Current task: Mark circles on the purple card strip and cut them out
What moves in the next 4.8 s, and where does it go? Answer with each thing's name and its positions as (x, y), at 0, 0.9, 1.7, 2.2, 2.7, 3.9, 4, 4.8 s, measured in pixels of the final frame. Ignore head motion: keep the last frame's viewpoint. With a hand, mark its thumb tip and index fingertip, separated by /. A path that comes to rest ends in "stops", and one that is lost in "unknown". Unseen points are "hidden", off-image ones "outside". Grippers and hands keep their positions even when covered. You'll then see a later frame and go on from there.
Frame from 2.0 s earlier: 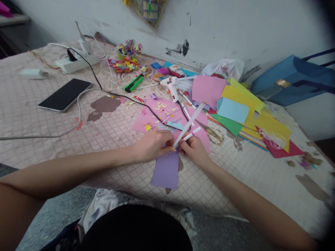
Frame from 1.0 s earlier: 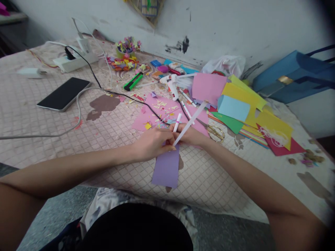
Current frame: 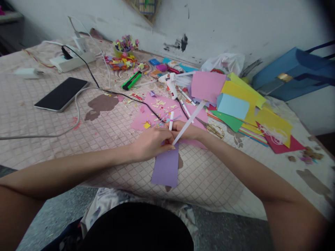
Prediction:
white marker with pink band: (171, 125) hidden (192, 162) (189, 165) (185, 169) (196, 158) (195, 158) (194, 157)
translucent hot glue stick: (188, 123) (187, 124) (183, 119) (185, 119) (185, 119) (183, 119) (181, 117) (183, 119)

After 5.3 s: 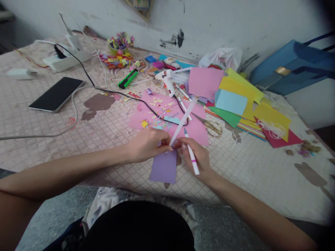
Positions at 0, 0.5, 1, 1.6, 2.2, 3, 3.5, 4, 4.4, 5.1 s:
white marker with pink band: (192, 153) (192, 153) (198, 154) (192, 142) (190, 142) (189, 141) (186, 136) (179, 128) (172, 128) (183, 132)
right hand: (182, 147)/(177, 141) (182, 146)/(177, 141) (186, 144)/(180, 136) (177, 144)/(180, 149) (176, 145)/(178, 149) (175, 144)/(178, 147) (173, 141)/(176, 145) (166, 141)/(169, 142) (162, 143)/(165, 144) (170, 139)/(174, 143)

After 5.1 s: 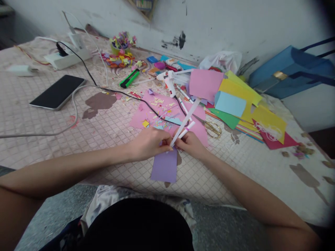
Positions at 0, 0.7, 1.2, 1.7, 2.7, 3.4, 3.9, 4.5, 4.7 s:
white marker with pink band: (184, 132) (190, 145) (191, 155) (190, 159) (176, 179) (190, 139) (187, 136) (178, 129) (174, 128)
right hand: (171, 139)/(174, 143) (175, 147)/(176, 151) (176, 152)/(176, 157) (175, 155)/(174, 159) (168, 164)/(165, 166) (177, 140)/(180, 145) (173, 139)/(176, 144) (165, 141)/(170, 142) (164, 141)/(169, 142)

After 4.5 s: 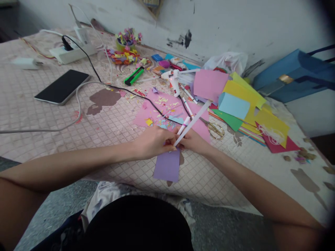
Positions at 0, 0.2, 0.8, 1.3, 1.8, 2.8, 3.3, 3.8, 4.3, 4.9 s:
purple card strip: (167, 160) (167, 160) (167, 160) (167, 160) (167, 160) (167, 160) (169, 157) (171, 144) (172, 142) (170, 146)
white marker with pink band: (182, 128) (179, 128) (170, 125) (167, 125) (181, 123) (193, 136) (187, 139) (189, 130) (193, 139) (208, 143)
translucent hot glue stick: (192, 123) (192, 123) (192, 123) (192, 124) (186, 120) (153, 91) (152, 91) (155, 98) stops
left hand: (171, 148)/(171, 148) (171, 148)/(173, 148) (172, 148)/(173, 148) (173, 149)/(171, 148) (172, 147)/(169, 147) (169, 118)/(163, 121) (168, 118)/(162, 119) (170, 118)/(164, 120) (170, 122)/(164, 124) (170, 125)/(164, 126)
right hand: (169, 140)/(174, 141) (168, 140)/(173, 141) (166, 145)/(167, 141) (166, 145)/(168, 144) (175, 124)/(176, 127) (182, 136)/(180, 129) (177, 144)/(177, 135) (182, 130)/(180, 125) (179, 144)/(180, 130) (197, 134)/(189, 129)

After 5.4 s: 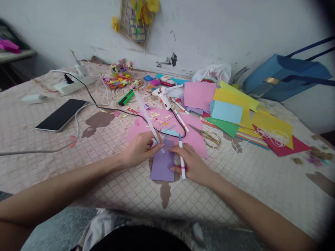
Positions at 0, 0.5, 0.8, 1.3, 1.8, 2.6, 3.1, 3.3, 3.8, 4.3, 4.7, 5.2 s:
white marker with pink band: (182, 158) (181, 157) (181, 157) (182, 157) (198, 143) (180, 135) (174, 134) (173, 134) (175, 133) (179, 137) (184, 142) (187, 151)
translucent hot glue stick: (149, 122) (162, 128) (165, 129) (168, 132) (176, 135) (175, 131) (177, 130) stops
left hand: (163, 145)/(161, 146) (167, 151)/(164, 150) (167, 152)/(164, 151) (167, 153)/(165, 151) (168, 155)/(164, 154) stops
right hand: (170, 168)/(169, 152) (170, 168)/(169, 153) (169, 168)/(168, 153) (169, 169)/(168, 153) (185, 141)/(179, 146) (170, 143)/(172, 145) (165, 145)/(168, 147) (165, 145)/(167, 147) (164, 147)/(166, 148) (168, 147)/(169, 150) (170, 150)/(174, 152) (172, 155)/(176, 157)

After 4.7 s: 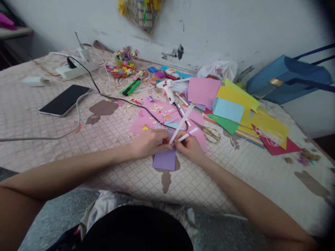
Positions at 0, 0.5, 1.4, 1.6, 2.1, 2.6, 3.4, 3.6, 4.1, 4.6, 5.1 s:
white marker with pink band: (186, 135) (189, 144) (188, 154) (188, 155) (186, 157) (186, 158) (180, 166) (176, 168) (173, 172) (190, 138) (181, 127)
right hand: (173, 142)/(176, 144) (174, 146)/(178, 149) (174, 151)/(177, 154) (174, 152)/(176, 155) (174, 152)/(176, 156) (173, 154)/(176, 157) (170, 157)/(170, 162) (168, 158)/(168, 163) (166, 159)/(167, 166) (178, 141)/(180, 144) (170, 136)/(173, 138)

